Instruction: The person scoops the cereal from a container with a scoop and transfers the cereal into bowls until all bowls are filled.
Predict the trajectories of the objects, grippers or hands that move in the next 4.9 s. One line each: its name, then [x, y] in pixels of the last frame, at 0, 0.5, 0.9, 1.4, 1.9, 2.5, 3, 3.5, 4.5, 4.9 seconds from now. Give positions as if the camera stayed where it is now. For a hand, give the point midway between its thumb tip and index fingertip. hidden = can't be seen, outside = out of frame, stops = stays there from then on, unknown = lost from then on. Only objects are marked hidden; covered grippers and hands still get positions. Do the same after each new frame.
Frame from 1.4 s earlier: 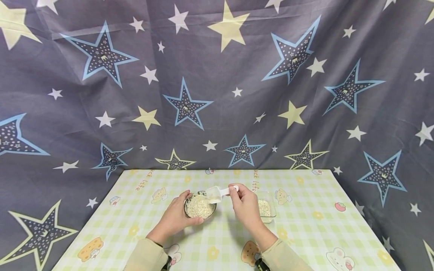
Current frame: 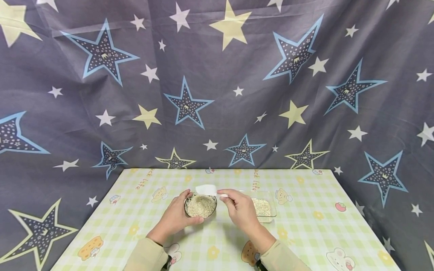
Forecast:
white plastic scoop: [211, 190] [215, 189] [240, 186] [275, 190] [277, 197] [269, 199] [264, 201] [259, 202] [267, 194] [268, 191]
left hand: [192, 202] [192, 203] [192, 202] [192, 202] [201, 200] [233, 198] stops
right hand: [214, 193] [223, 187] [251, 181] [287, 187] [288, 191] [275, 190] [272, 191] [267, 197] [280, 196] [281, 194]

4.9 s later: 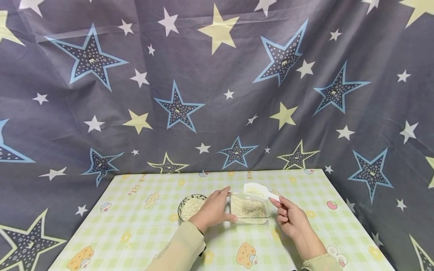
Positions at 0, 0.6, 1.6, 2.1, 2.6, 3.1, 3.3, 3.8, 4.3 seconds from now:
white plastic scoop: [261, 192] [260, 191] [221, 193] [210, 200] [202, 200] [199, 197] [202, 198] [260, 196] [256, 206]
left hand: [228, 200] [219, 195] [184, 207] [185, 206] [183, 206] [184, 206] [184, 206] [183, 207] [180, 207]
right hand: [274, 195] [272, 193] [232, 190] [221, 195] [208, 192] [202, 199] [207, 198] [268, 189] [266, 200]

